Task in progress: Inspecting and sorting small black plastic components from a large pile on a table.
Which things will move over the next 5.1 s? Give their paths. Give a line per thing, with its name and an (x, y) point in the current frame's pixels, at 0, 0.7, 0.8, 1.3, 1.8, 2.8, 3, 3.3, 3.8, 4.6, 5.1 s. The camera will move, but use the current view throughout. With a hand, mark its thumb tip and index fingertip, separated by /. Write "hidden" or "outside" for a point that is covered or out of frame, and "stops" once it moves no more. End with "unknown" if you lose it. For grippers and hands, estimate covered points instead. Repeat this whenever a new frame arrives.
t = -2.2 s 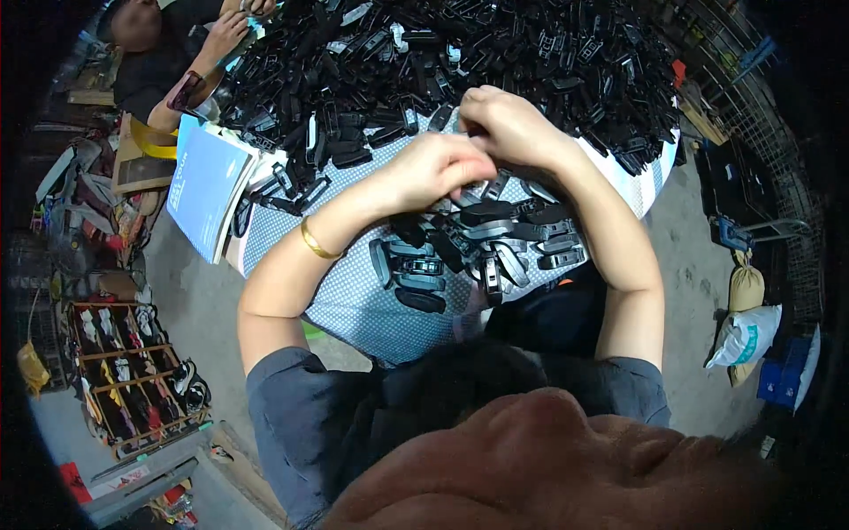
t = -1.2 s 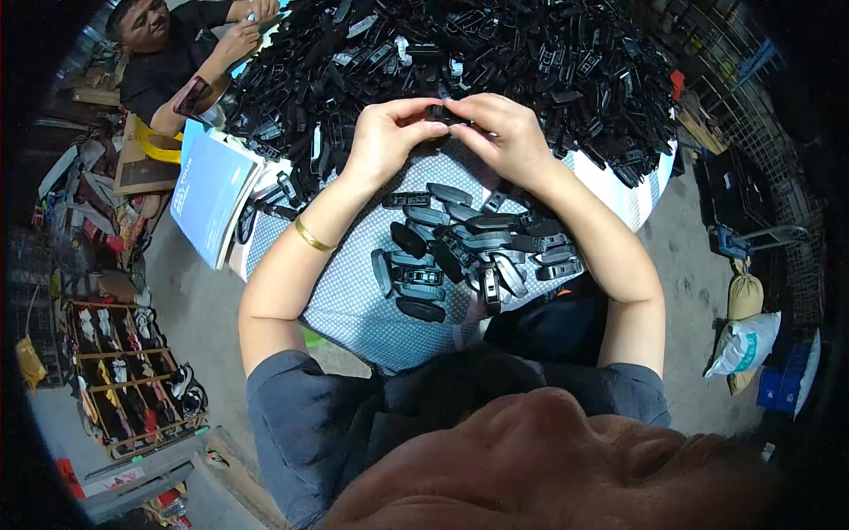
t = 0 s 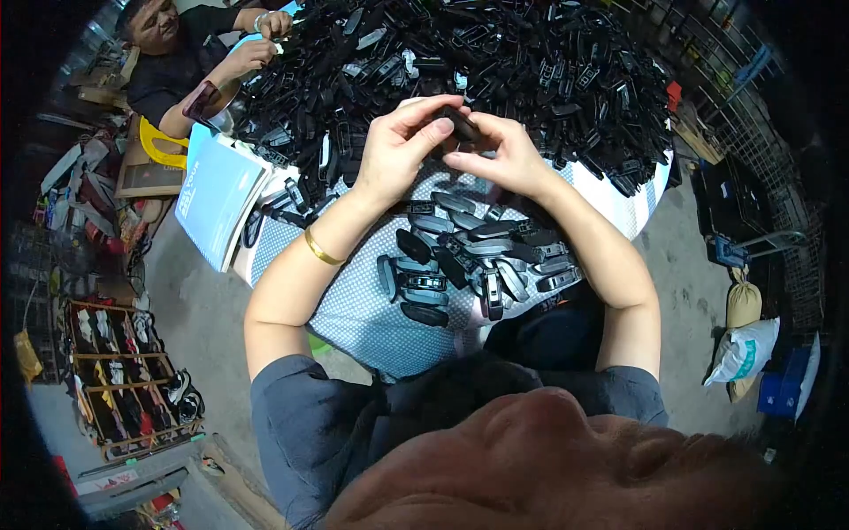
black plastic buckle: hidden hidden hidden (475, 89) (451, 112) (455, 131) (455, 135) hidden hidden hidden hidden
black plastic buckle: hidden hidden hidden hidden hidden hidden hidden hidden (478, 141) (499, 96) (466, 110)
left hand: (447, 125)/(457, 103) (452, 134)/(463, 115) (456, 136)/(459, 115) (450, 155)/(444, 133) (441, 126)/(441, 104) (438, 129)/(449, 109) (441, 131)/(451, 115) (472, 171)/(478, 120) (458, 159)/(475, 133) (490, 149)/(482, 132) (457, 116)/(467, 104)
right hand: (450, 161)/(446, 136) (446, 155)/(453, 135) (472, 135)/(461, 107) (487, 113)/(477, 98) (465, 126)/(460, 98) (449, 152)/(450, 127) (445, 155)/(453, 133) (497, 106)/(495, 98) (489, 145)/(478, 124) (506, 87)/(497, 64) (476, 111)/(472, 105)

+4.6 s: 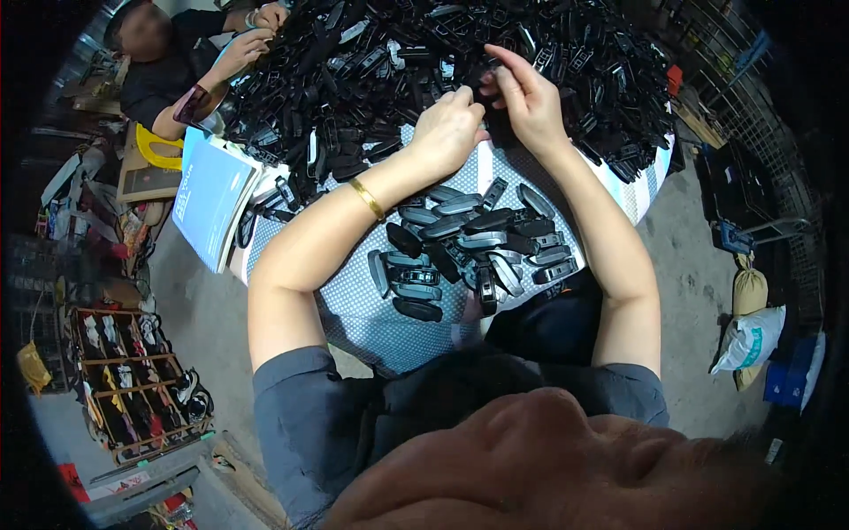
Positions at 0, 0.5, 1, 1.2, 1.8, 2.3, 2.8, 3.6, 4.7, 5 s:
black plastic buckle: (488, 82) (455, 98) (451, 99) (458, 99) (453, 163) hidden hidden hidden hidden hidden
black plastic buckle: hidden hidden hidden hidden hidden (486, 158) (465, 107) (458, 93) (475, 176) (475, 176)
black plastic buckle: hidden hidden hidden hidden hidden hidden hidden hidden (496, 141) (504, 84)
left hand: (484, 137)/(475, 119) (445, 105)/(456, 92) (446, 111)/(446, 91) (439, 97)/(446, 83) (460, 139)/(466, 129) (494, 172)/(474, 157) (465, 118)/(467, 102) (449, 104)/(448, 83) (476, 141)/(482, 119) (466, 153)/(475, 126)
right hand: (496, 72)/(486, 49) (466, 98)/(461, 92) (464, 107)/(463, 94) (457, 110)/(462, 94) (501, 89)/(493, 84) (498, 146)/(479, 129) (484, 83)/(484, 54) (470, 111)/(473, 93) (511, 149)/(493, 134) (492, 93)/(487, 69)

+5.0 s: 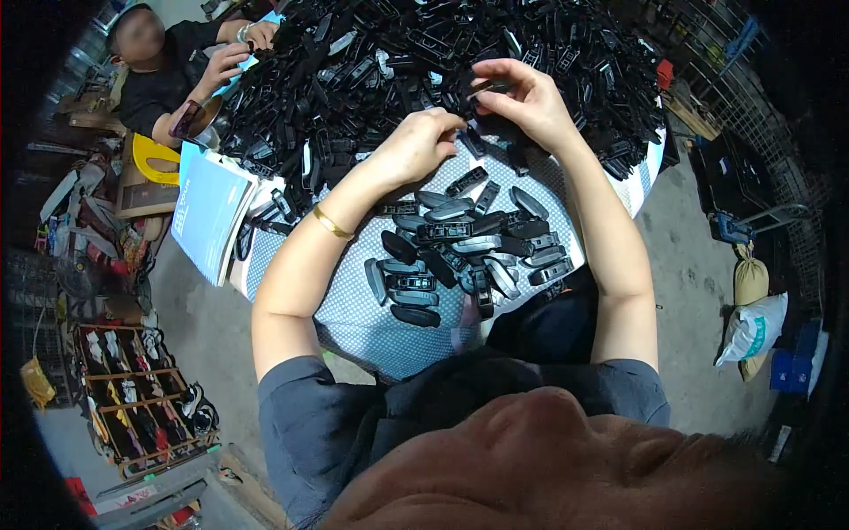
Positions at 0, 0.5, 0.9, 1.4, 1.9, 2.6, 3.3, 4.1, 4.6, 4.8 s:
black plastic buckle: (488, 87) (481, 79) (448, 95) (454, 102) (468, 145) (482, 196) (482, 196) (482, 196) hidden hidden
black plastic buckle: hidden hidden hidden hidden hidden (461, 99) (452, 97) (471, 192) hidden hidden
left hand: (455, 158)/(464, 131) (462, 120)/(463, 103) (446, 105)/(446, 87) (443, 94)/(453, 81) (508, 181)/(509, 170) (462, 124)/(459, 102) (450, 107)/(449, 88) (479, 165)/(488, 151) (513, 157)/(499, 147) (519, 148)/(504, 123)
right hand: (478, 97)/(472, 74) (481, 89)/(476, 66) (464, 108)/(460, 84) (450, 123)/(451, 108) (515, 66)/(524, 73) (479, 106)/(477, 88) (459, 115)/(459, 87) (486, 96)/(497, 106) (484, 92)/(499, 90) (492, 75)/(500, 72)

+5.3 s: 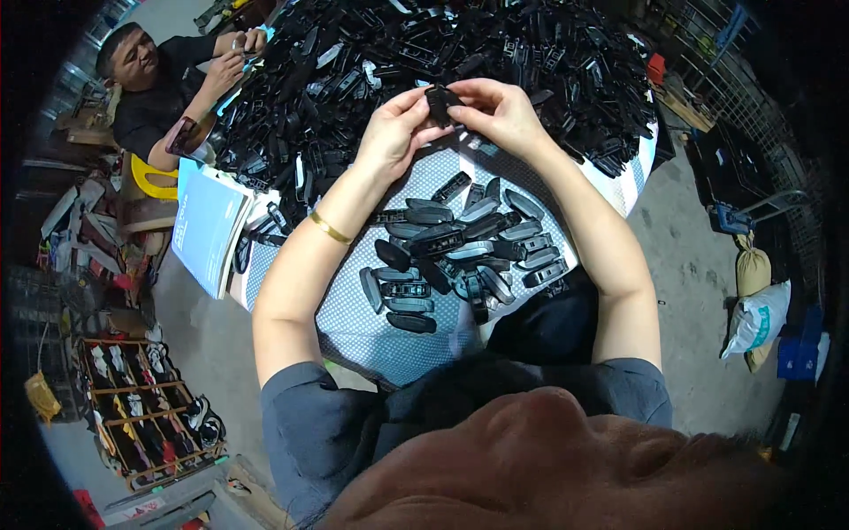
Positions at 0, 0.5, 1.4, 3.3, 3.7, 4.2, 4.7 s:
black plastic buckle: (442, 105) (442, 101) (467, 191) hidden hidden hidden hidden
black plastic buckle: hidden hidden hidden (447, 103) (446, 123) hidden hidden
black plastic buckle: hidden hidden hidden hidden hidden (472, 153) (454, 139)
left hand: (428, 98)/(439, 91) (436, 103)/(433, 84) (476, 170)/(480, 162) (434, 97)/(441, 84) (442, 107)/(452, 98) (476, 208)/(477, 193) (464, 162)/(454, 135)
right hand: (453, 112)/(449, 88) (450, 117)/(453, 93) (503, 129)/(494, 117) (443, 116)/(449, 109) (458, 117)/(459, 119) (488, 159)/(480, 139) (461, 144)/(465, 134)

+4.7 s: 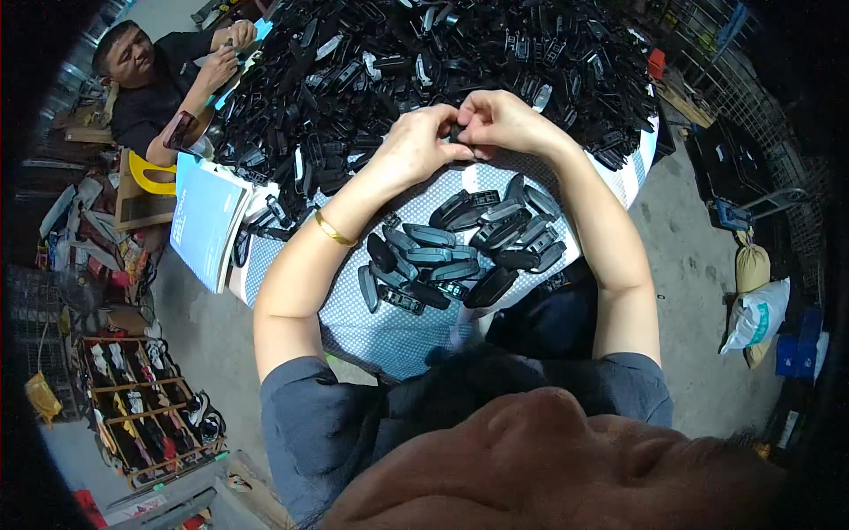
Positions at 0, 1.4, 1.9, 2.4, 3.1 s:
black plastic buckle: (455, 131) (445, 93) (446, 88) (444, 104) (433, 204)
left hand: (465, 154)/(455, 127) (436, 99)/(437, 81) (432, 88)/(436, 72) (436, 93)/(448, 88) (435, 130)/(444, 108)
right hand: (462, 136)/(466, 126) (459, 92)/(447, 84) (451, 98)/(450, 84) (452, 120)/(458, 120) (471, 107)/(467, 85)

